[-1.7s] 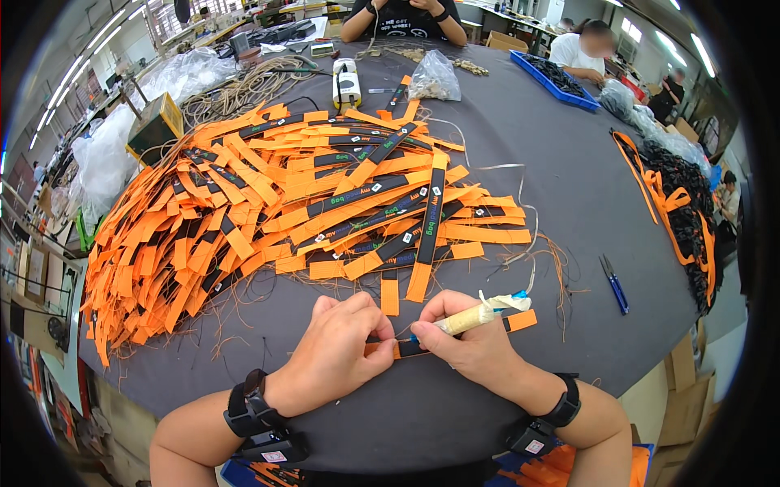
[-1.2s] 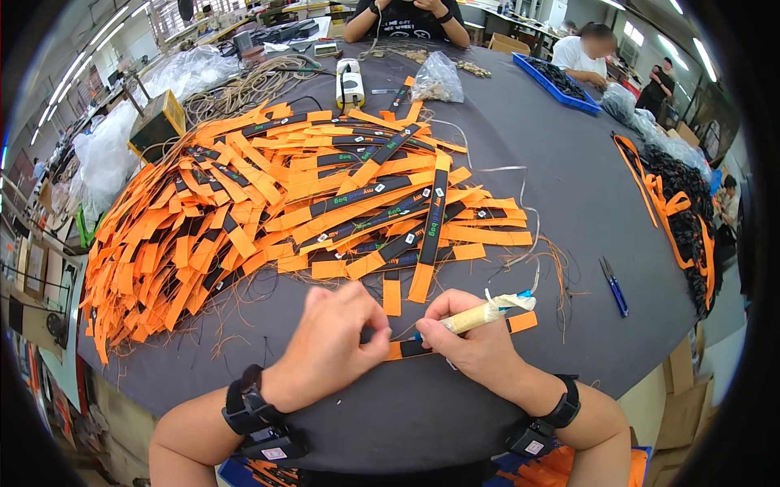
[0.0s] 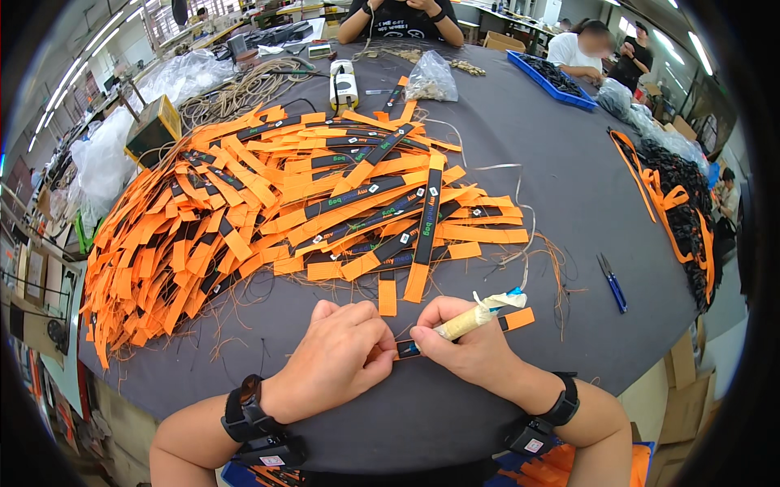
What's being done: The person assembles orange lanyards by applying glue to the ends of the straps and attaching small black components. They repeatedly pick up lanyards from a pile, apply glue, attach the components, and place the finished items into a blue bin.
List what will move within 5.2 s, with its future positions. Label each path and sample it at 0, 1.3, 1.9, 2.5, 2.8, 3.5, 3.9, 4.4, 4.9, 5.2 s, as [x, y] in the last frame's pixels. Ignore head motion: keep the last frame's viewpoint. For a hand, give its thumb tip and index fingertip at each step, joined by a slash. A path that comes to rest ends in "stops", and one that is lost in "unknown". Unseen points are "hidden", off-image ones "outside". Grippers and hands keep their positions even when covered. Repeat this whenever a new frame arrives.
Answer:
tape-wrapped pen tool with blue tip: [466, 321] [594, 230] [601, 230] [589, 232] [592, 233] [573, 281] [478, 288] [493, 302] [498, 305] [476, 324]
orange strap with black label: [420, 345] [461, 333] [279, 361] [183, 327] stops
orange strap with black label: [429, 223] [429, 223] [429, 223] [434, 203] [445, 212] [446, 347] [450, 348] [454, 347] [450, 349] [428, 350]
left hand: [388, 356]/[381, 354] [425, 355]/[422, 334] [212, 378]/[226, 368] [427, 274]/[409, 253] [423, 257]/[406, 243] [375, 345]/[371, 336] [388, 352]/[386, 341] [374, 358]/[372, 350] [402, 349]/[396, 343] [395, 344]/[388, 340]
right hand: [411, 333]/[421, 338] [586, 205]/[578, 219] [596, 204]/[588, 218] [577, 206]/[568, 224] [578, 210]/[565, 223] [522, 283]/[514, 288] [436, 290]/[434, 304] [443, 304]/[447, 312] [451, 307]/[452, 316] [420, 337]/[431, 338]

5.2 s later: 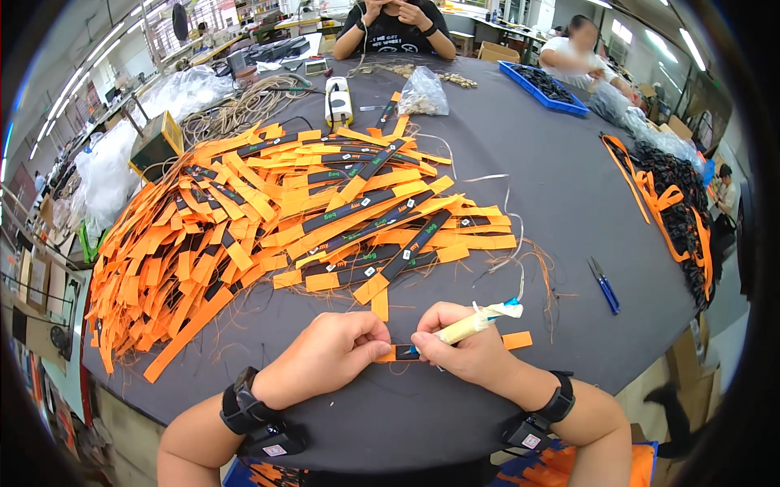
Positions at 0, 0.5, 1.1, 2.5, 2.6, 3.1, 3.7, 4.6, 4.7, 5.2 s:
tape-wrapped pen tool with blue tip: [464, 328] [462, 330] [464, 331] [460, 322] [460, 322] [490, 308] [506, 312] [490, 296] [490, 297] [473, 318]
orange strap with black label: [417, 352] [409, 351] [407, 353] [410, 351] [409, 351] [431, 348] [438, 337] [435, 341] [435, 341] [424, 345]
left hand: [388, 348]/[381, 345] [390, 344]/[381, 342] [390, 342]/[384, 341] [379, 333]/[379, 330] [376, 329]/[375, 326] [386, 358]/[378, 342] [389, 358]/[379, 346] [396, 351]/[403, 336] [397, 352]/[404, 337] [397, 352]/[392, 343]
right hand: [411, 341]/[421, 342] [409, 344]/[419, 344] [412, 345]/[420, 343] [410, 334]/[418, 335] [410, 333]/[419, 334] [439, 309]/[443, 315] [452, 307]/[454, 310] [441, 304]/[444, 316] [445, 301]/[447, 313] [422, 326]/[431, 334]

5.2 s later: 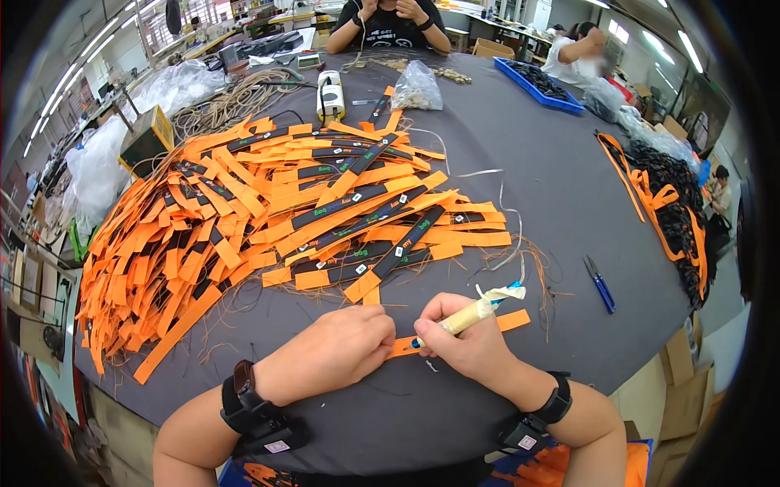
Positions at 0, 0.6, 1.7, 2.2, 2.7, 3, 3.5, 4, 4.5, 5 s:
tape-wrapped pen tool with blue tip: [467, 317] [463, 322] [465, 318] [503, 284] [577, 246] [578, 242] [576, 240] [599, 237] [508, 284] [465, 314]
orange strap with black label: [417, 345] [412, 345] [412, 344] [443, 339] [407, 356] [173, 331] [173, 338] stops
orange strap with black label: [407, 243] [407, 243] [407, 243] [407, 243] [407, 243] [407, 243] [412, 239] [385, 335] [347, 342] [336, 342]
left hand: [389, 352]/[384, 343] [390, 351]/[382, 344] [389, 343]/[382, 337] [372, 329]/[373, 294] [331, 349]/[336, 343] [141, 357]/[140, 351] [384, 281]/[374, 260] [328, 334]/[318, 326] [359, 342]/[372, 323] [377, 336]/[372, 330]
right hand: [414, 325]/[423, 333] [409, 331]/[419, 337] [411, 328]/[420, 330] [467, 276]/[462, 287] [563, 222]/[551, 239] [562, 216]/[549, 235] [556, 215]/[545, 232] [584, 210]/[569, 229] [466, 279]/[465, 291] [409, 325]/[419, 324]

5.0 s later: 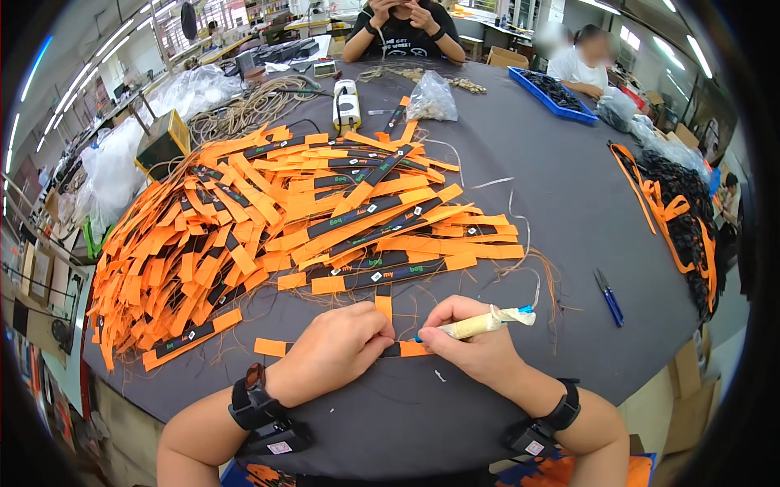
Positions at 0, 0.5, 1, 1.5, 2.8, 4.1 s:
tape-wrapped pen tool with blue tip: [474, 325] [471, 330] [470, 331] [471, 332] [472, 331] [493, 331]
right hand: [419, 334]/[429, 333] [416, 341]/[425, 338] [416, 341]/[427, 338] [417, 341]/[427, 337] [418, 340]/[428, 339] [438, 339]/[444, 341]

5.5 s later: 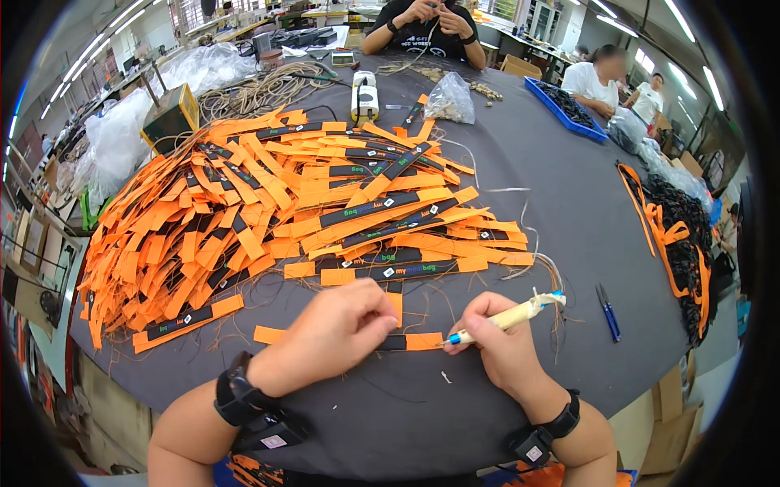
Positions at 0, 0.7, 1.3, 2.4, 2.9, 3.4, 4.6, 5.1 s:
tape-wrapped pen tool with blue tip: [503, 319] [530, 297] [498, 300] [476, 274] [467, 259] [500, 269] [526, 315] [535, 312]
orange strap with black label: [350, 341] [350, 341] [350, 341] [350, 341] [350, 341] [350, 341] [388, 353] [362, 352]
left hand: [390, 323]/[386, 320] outside [316, 464]/[318, 461] unknown
right hand: [463, 319]/[465, 322] [495, 288]/[490, 296] [462, 291]/[458, 302] [446, 268]/[448, 280] [439, 252]/[444, 262] [470, 258]/[469, 268] [486, 308]/[484, 315] [497, 302]/[494, 309]

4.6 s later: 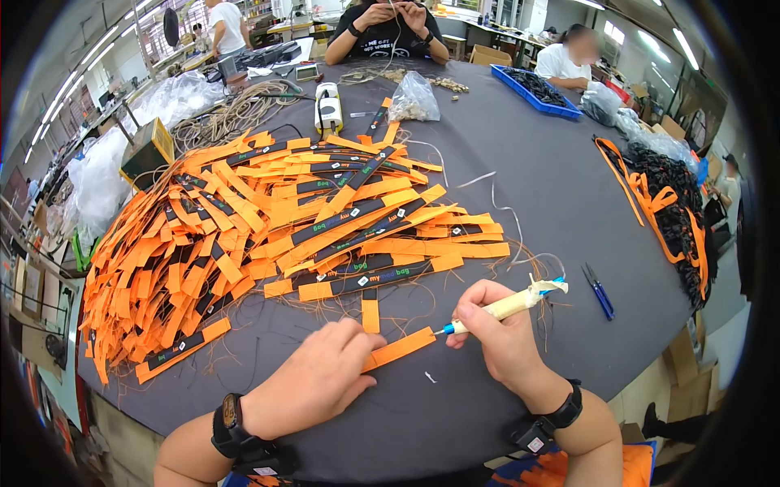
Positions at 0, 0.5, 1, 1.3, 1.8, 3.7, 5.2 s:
tape-wrapped pen tool with blue tip: [502, 308] [511, 304] [498, 319] [475, 341] [473, 339] [473, 333] [535, 283]
orange strap with black label: [368, 360] [343, 362] [346, 363] [341, 364] [339, 365] [339, 364] [237, 321]
left hand: [369, 381]/[376, 360] [401, 379]/[388, 342] [397, 350]/[390, 345] [392, 347]/[388, 341] [396, 343]/[392, 341] [397, 339]/[393, 340] [185, 355]/[189, 351]
right hand: [459, 306]/[459, 312] [470, 298]/[468, 306] [446, 321]/[447, 325] [418, 350]/[426, 348] [418, 350]/[426, 350] [418, 344]/[425, 341] [514, 262]/[507, 278]

